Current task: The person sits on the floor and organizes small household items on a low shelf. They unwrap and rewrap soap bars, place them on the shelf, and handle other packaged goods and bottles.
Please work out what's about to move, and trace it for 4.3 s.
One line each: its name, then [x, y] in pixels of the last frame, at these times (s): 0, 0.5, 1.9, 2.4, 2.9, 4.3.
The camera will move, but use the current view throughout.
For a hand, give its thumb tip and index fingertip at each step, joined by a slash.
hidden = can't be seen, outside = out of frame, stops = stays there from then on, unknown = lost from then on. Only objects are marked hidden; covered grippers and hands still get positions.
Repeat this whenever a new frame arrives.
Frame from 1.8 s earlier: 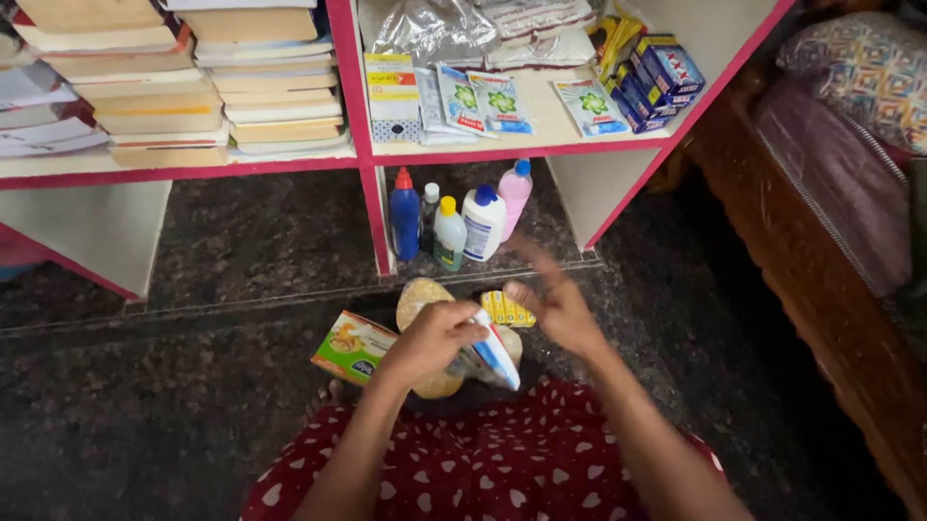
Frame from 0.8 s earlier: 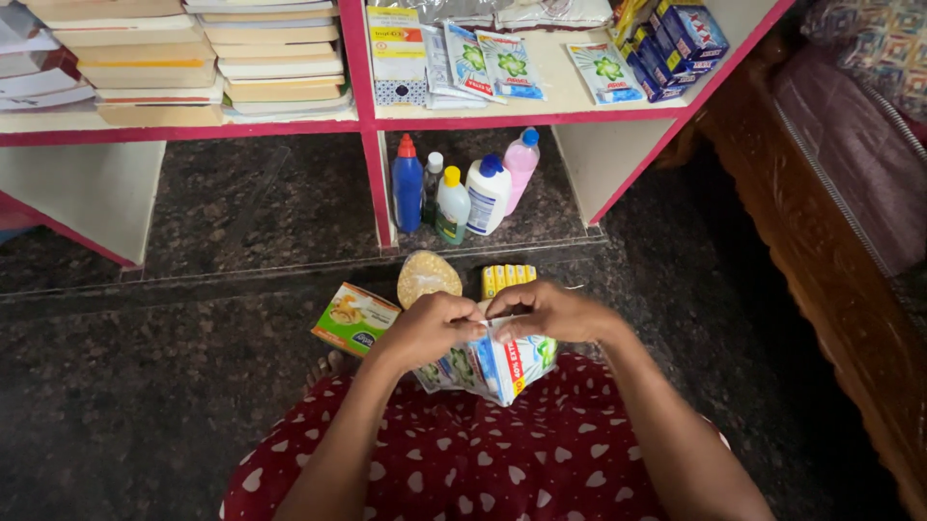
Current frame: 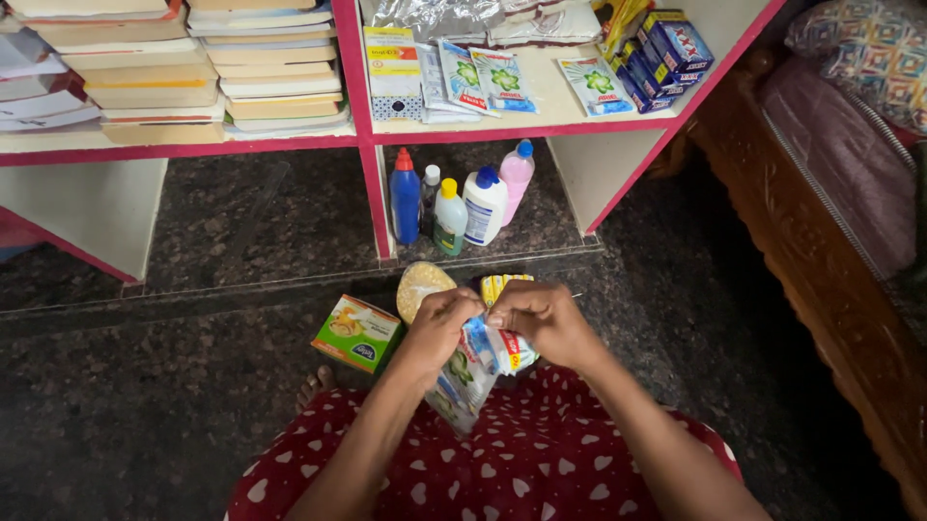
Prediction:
white and blue Ariel detergent sachet: [514, 347] [526, 383] [532, 360] [539, 373] [566, 352] [571, 234]
white and blue Ariel detergent sachet: [471, 362] [475, 383] [472, 359] [467, 356] [450, 347] [470, 314]
white and blue Ariel detergent sachet: [450, 401] hidden hidden hidden [388, 387] [444, 362]
left hand: [477, 305]/[482, 317] [495, 358]/[492, 353] [489, 365]/[496, 361] [480, 361]/[484, 357] [470, 351]/[456, 345] [478, 261]/[480, 268]
right hand: [493, 320]/[490, 318] [506, 374]/[497, 360] [518, 355]/[515, 348] [515, 371]/[507, 363] [538, 340]/[529, 333] [576, 243]/[569, 233]

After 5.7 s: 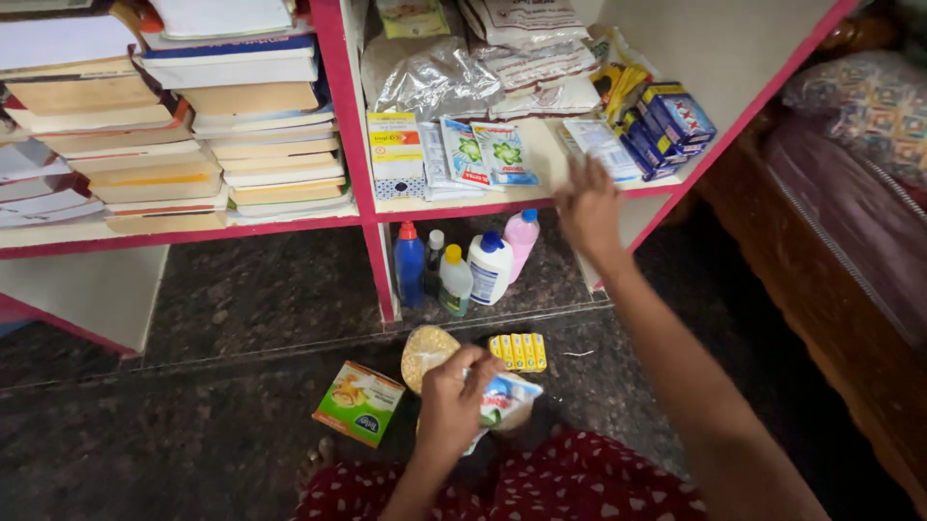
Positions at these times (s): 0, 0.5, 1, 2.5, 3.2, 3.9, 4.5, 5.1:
white and blue Ariel detergent sachet: [504, 397] [498, 378] [533, 351] [528, 444] [526, 450] [524, 441] [526, 377] [499, 387]
left hand: [499, 360]/[494, 362] [491, 343]/[482, 344] [509, 399]/[504, 376] [506, 402]/[502, 398] [508, 409]/[501, 411] [501, 391]/[504, 403] [491, 386]/[482, 387] [477, 366]/[465, 359]
right hand: [557, 190]/[573, 154] [504, 382]/[492, 358] [556, 329]/[546, 324] [518, 419]/[514, 406] [517, 424]/[513, 408] [513, 420]/[510, 406] [551, 351]/[539, 363] [526, 387]/[513, 377]

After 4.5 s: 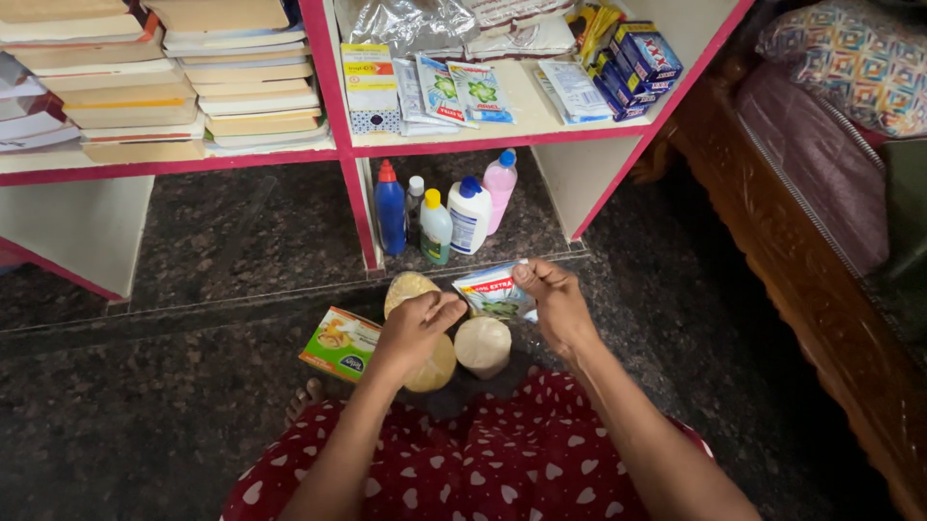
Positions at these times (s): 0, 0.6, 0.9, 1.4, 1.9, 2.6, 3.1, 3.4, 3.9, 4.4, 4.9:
white and blue Ariel detergent sachet: [494, 294] [468, 303] [456, 311] [495, 367] [514, 377] [503, 363] [504, 397] [505, 385] [509, 398] [487, 395] [496, 374]
white and blue Ariel detergent sachet: hidden hidden hidden [460, 370] [468, 375] [467, 375] [466, 402] [475, 393] [467, 404] [461, 398] [456, 384]
left hand: [460, 301]/[453, 306] [447, 284]/[437, 279] [447, 284]/[446, 287] [474, 333]/[479, 328] [481, 335]/[470, 340] [476, 314]/[481, 322] [488, 360]/[477, 364] [480, 338]/[488, 348] [494, 349]/[479, 357] [477, 335]/[480, 348] [475, 323]/[479, 338]
right hand: [517, 269]/[507, 281] [494, 301]/[481, 293] [492, 311]/[480, 300] [494, 330]/[480, 298] [491, 349]/[489, 346] [489, 325]/[485, 321] [487, 369]/[484, 364] [502, 347]/[487, 352] [488, 373]/[484, 370] [494, 365]/[484, 355] [482, 362]/[480, 354]

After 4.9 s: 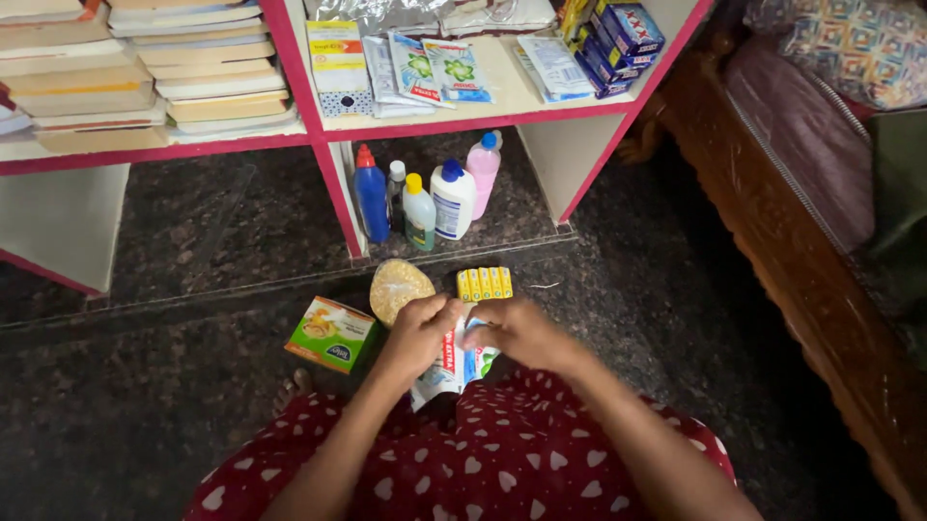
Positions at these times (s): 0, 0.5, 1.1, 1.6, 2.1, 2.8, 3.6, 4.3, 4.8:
white and blue Ariel detergent sachet: [481, 356] [505, 369] [507, 338] [513, 361] [516, 320] [534, 303] [522, 289] [479, 240] [549, 179]
white and blue Ariel detergent sachet: [440, 368] [445, 378] [463, 368] [448, 374] [467, 336] [445, 312] [461, 349] [450, 310] [456, 288]
left hand: [459, 305]/[464, 320] [475, 362]/[479, 353] [480, 343]/[479, 340] [479, 365]/[472, 358] [480, 314]/[486, 311] [457, 290]/[455, 288] [493, 301]/[486, 282] [451, 256]/[455, 251] [444, 242]/[456, 248]
right hand: [466, 345]/[465, 337] [486, 360]/[478, 345] [494, 340]/[488, 332] [495, 355]/[485, 342] [504, 310]/[501, 306] [526, 280]/[525, 278] [534, 253]/[528, 256] [503, 269]/[493, 260] [564, 199]/[555, 202]

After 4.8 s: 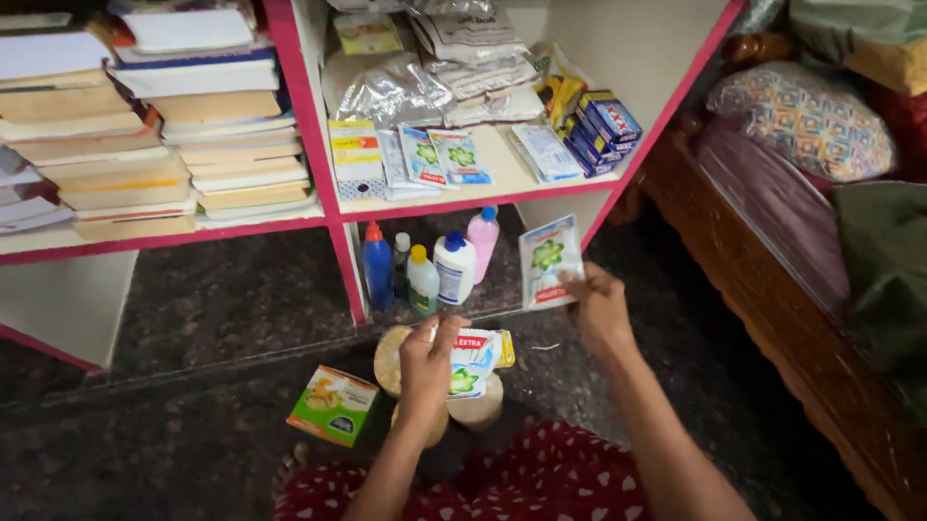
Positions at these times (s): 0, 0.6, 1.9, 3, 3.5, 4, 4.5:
white and blue Ariel detergent sachet: [550, 263] [555, 125] [547, 136] [550, 147] stops
white and blue Ariel detergent sachet: [468, 363] [456, 341] [458, 332] [465, 317] [435, 296] [511, 275] [573, 116]
left hand: [457, 320]/[467, 325] [440, 315]/[458, 321] [439, 312]/[455, 314] [454, 316]/[456, 306] [427, 304]/[440, 302] [438, 305]/[441, 291] [449, 303]/[458, 296]
right hand: [563, 277]/[555, 280] [571, 128]/[573, 123] [533, 188]/[553, 150] [490, 307]/[484, 304] [460, 359]/[439, 303] [530, 278]/[522, 270] [591, 140]/[579, 100]

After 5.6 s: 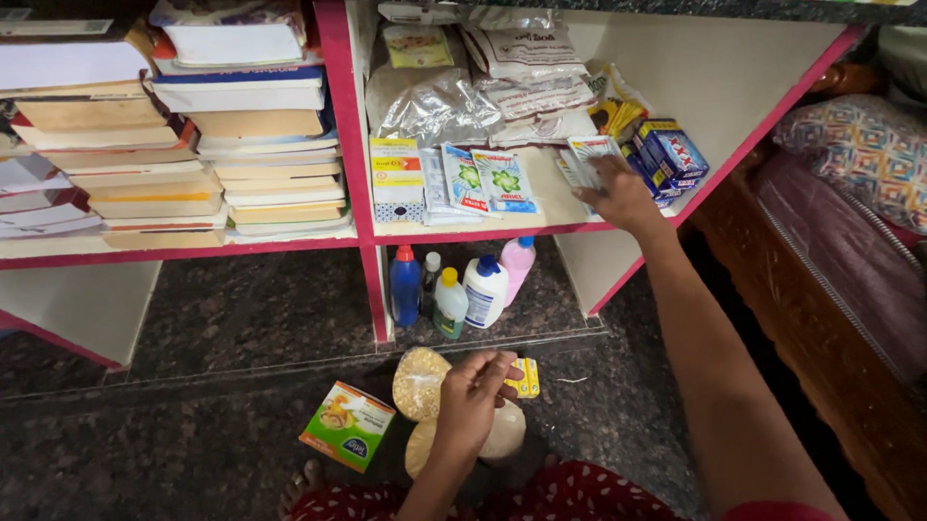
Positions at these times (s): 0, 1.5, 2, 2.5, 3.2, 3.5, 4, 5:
white and blue Ariel detergent sachet: [504, 181] [504, 179] [504, 187] [549, 167] [627, 157] [611, 167] stops
left hand: [506, 358]/[517, 358] [493, 358]/[503, 356] [489, 357]/[497, 353] [491, 356]/[501, 352] stops
right hand: [577, 195]/[592, 159] [497, 222]/[499, 185] [517, 217]/[515, 213] [573, 158]/[573, 158] [641, 182]/[625, 173] [636, 181]/[627, 176] [619, 202]/[611, 173] [592, 198]/[592, 170]

